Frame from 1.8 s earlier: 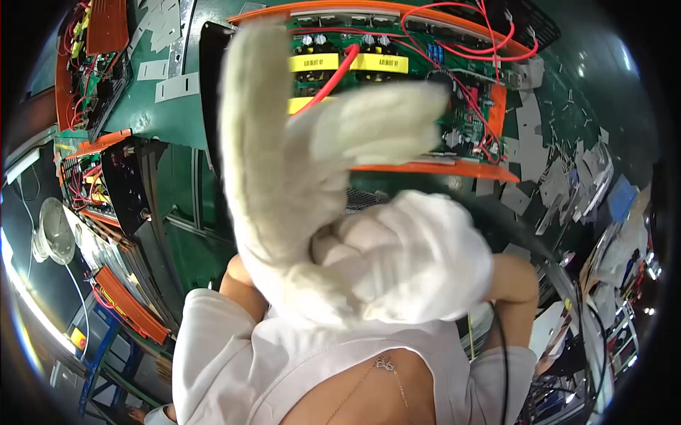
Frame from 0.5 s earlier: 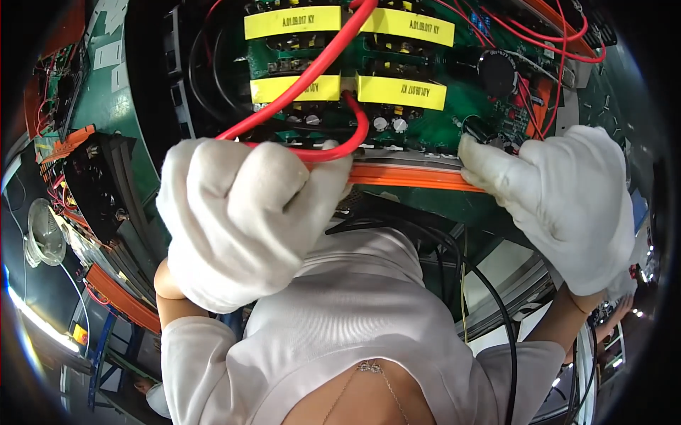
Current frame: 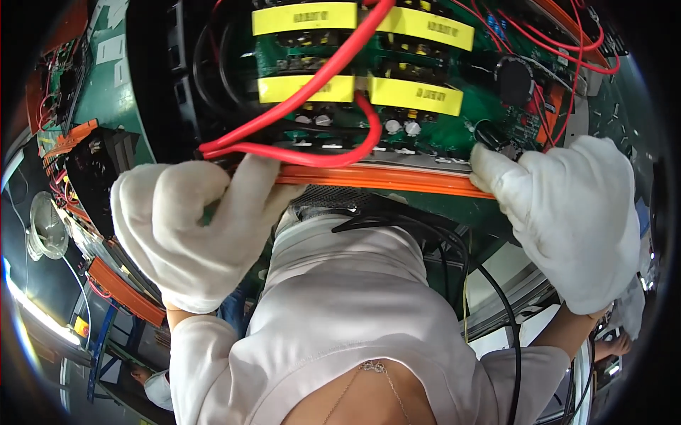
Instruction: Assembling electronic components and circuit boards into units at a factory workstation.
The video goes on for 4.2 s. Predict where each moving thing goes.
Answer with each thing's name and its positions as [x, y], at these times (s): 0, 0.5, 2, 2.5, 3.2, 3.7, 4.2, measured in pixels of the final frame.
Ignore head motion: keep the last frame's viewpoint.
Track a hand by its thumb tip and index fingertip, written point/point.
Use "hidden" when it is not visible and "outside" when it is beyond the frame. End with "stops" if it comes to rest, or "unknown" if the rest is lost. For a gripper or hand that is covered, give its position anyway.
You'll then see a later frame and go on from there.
orange inverter chassis with circuit board: [372, 62] [377, 64] [431, 79] [467, 87] [369, 61] [398, 60] [388, 68]
long thin metal clamp strip: [378, 160] [382, 159] [416, 169] [438, 175] [374, 155] [396, 153] [391, 153]
left hand: [275, 189]/[260, 165] [257, 192]/[237, 163] [266, 195]/[277, 173] [297, 182]/[321, 169] [251, 158]/[265, 142] [261, 147]/[278, 117] [266, 147]/[279, 125]
right hand: [520, 193]/[493, 163] [516, 193]/[497, 164] [509, 171]/[509, 147] [517, 179]/[523, 174] [498, 163]/[497, 163] [521, 163]/[521, 161] [472, 191]/[469, 193]

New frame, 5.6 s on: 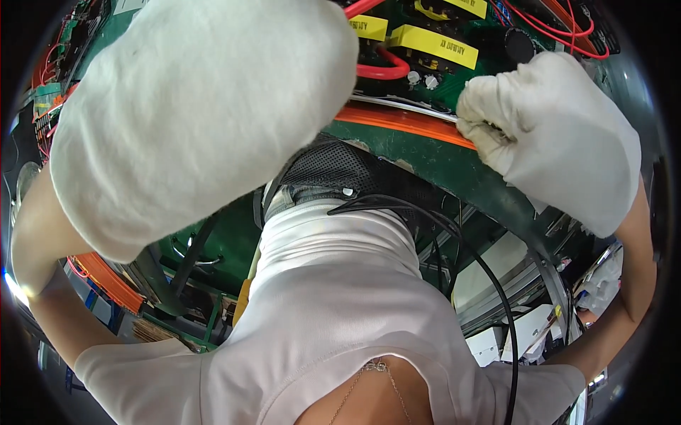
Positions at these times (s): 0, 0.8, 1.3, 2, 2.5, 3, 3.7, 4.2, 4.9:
orange inverter chassis with circuit board: [398, 17] [393, 15] [393, 26] [398, 26] [428, 33] [423, 19] [433, 25] [434, 24] [439, 27]
long thin metal clamp strip: [394, 104] [391, 107] [390, 119] hidden hidden hidden hidden hidden hidden
left hand: [263, 102]/[301, 78] [246, 144]/[301, 97] [235, 186]/[294, 123] [418, 157]/[463, 127] [414, 133]/[465, 122] [382, 109]/[447, 98] [402, 126]/[459, 121] [417, 122]/[462, 121] [421, 125]/[461, 122]

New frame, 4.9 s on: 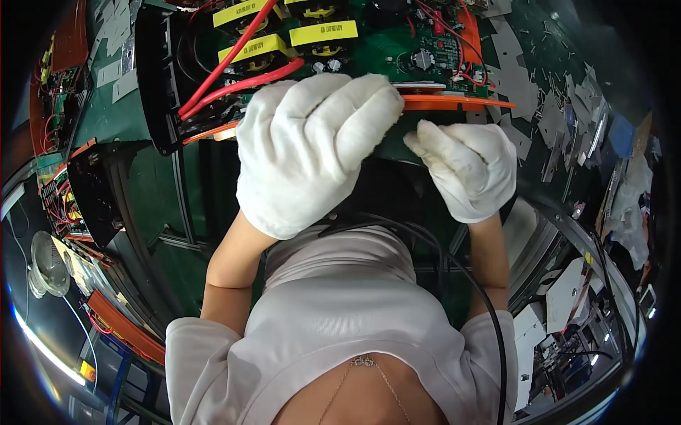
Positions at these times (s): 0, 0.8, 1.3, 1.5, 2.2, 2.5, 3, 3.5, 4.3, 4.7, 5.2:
orange inverter chassis with circuit board: [332, 21] [333, 23] [334, 25] [333, 25] [325, 28] [320, 39] [311, 45] [309, 43] [309, 39] [309, 43] [317, 34]
left hand: [356, 117]/[384, 96] [341, 106]/[385, 99] [342, 107]/[386, 99] [342, 106]/[388, 100] [353, 118]/[395, 102] [359, 123]/[393, 85] [382, 126]/[411, 85] [373, 130]/[408, 111] [354, 130]/[404, 111] [103, 166]/[85, 113] [157, 97]/[142, 95]
right hand: [412, 143]/[413, 131] [427, 128]/[445, 134] [407, 114]/[429, 125] [404, 112]/[425, 120] [437, 120]/[422, 67] [442, 136]/[435, 93] [437, 136]/[439, 99] [440, 128]/[441, 92] [440, 122]/[444, 91] [441, 134]/[437, 101] [432, 125]/[439, 92]

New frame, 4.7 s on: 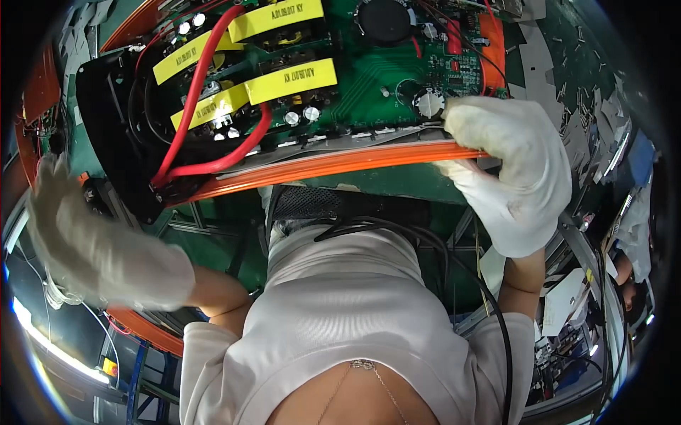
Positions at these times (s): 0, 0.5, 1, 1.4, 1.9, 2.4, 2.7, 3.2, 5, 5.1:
orange inverter chassis with circuit board: [289, 58] [294, 55] [293, 50] [295, 51] [306, 43] [303, 36] [305, 28] [309, 29] [307, 43] [309, 41]
left hand: [99, 252]/[65, 202] [132, 148]/[120, 136] [392, 170]/[390, 114] [381, 147]/[390, 127] [378, 159]/[384, 124] [328, 172]/[329, 151] [328, 147]/[342, 123] [332, 148]/[352, 132] [319, 144]/[332, 131] [319, 144]/[332, 130]
right hand: [445, 163]/[443, 133] [436, 155]/[446, 130] [439, 150]/[444, 132] [439, 138]/[452, 144] [558, 79]/[564, 81] [574, 88]/[576, 84] [531, 157]/[548, 154] [380, 147]/[407, 177] [380, 116]/[388, 103] [381, 116]/[389, 104]

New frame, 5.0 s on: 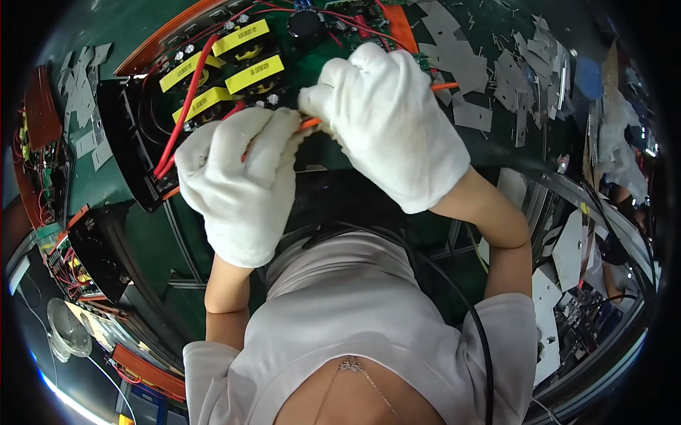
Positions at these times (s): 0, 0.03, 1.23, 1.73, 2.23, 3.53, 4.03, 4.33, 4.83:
orange inverter chassis with circuit board: [266, 69] [267, 67] [269, 65] [287, 78] [287, 78] [287, 78] [287, 78] [287, 78] [265, 59]
left hand: [285, 137]/[291, 117] [286, 137]/[291, 116] [290, 139]/[291, 116] [493, 71]/[492, 50] [477, 40]/[475, 38] [467, 37]/[473, 35] [470, 58]/[474, 37] [241, 194]/[236, 188] [265, 165]/[262, 144]
right hand: [328, 105]/[332, 93] [329, 104]/[333, 93] [494, 72]/[499, 70] [533, 68]/[531, 62] [528, 111]/[528, 98] [528, 152]/[531, 144] [460, 136]/[471, 126] [324, 134]/[292, 135] [317, 131]/[293, 131]

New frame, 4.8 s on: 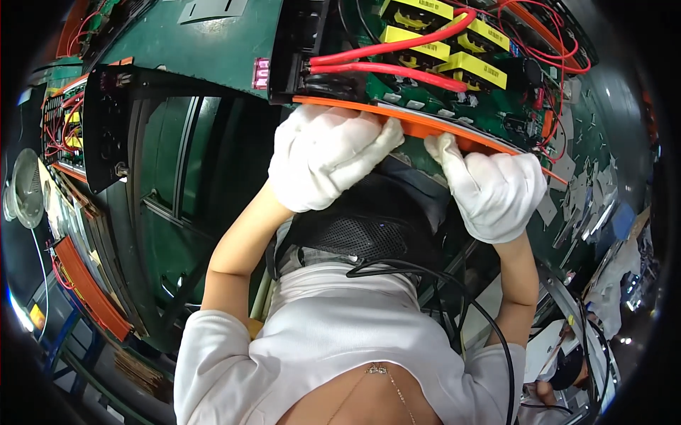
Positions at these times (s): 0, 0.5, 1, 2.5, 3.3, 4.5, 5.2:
orange inverter chassis with circuit board: [436, 55] [437, 56] [440, 58] [435, 63] [437, 55] [443, 57] [460, 48]
left hand: [372, 148]/[397, 127] [388, 133]/[381, 131] [383, 124]/[374, 123] [358, 140]/[374, 116] [363, 138]/[400, 111] [372, 141]/[395, 107] [291, 109]/[282, 49]
right hand: [439, 148]/[436, 136] [443, 148]/[455, 150] [446, 151]/[449, 144] [456, 159]/[449, 117] [451, 140]/[447, 109] [440, 151]/[436, 121] [534, 177]/[566, 162]

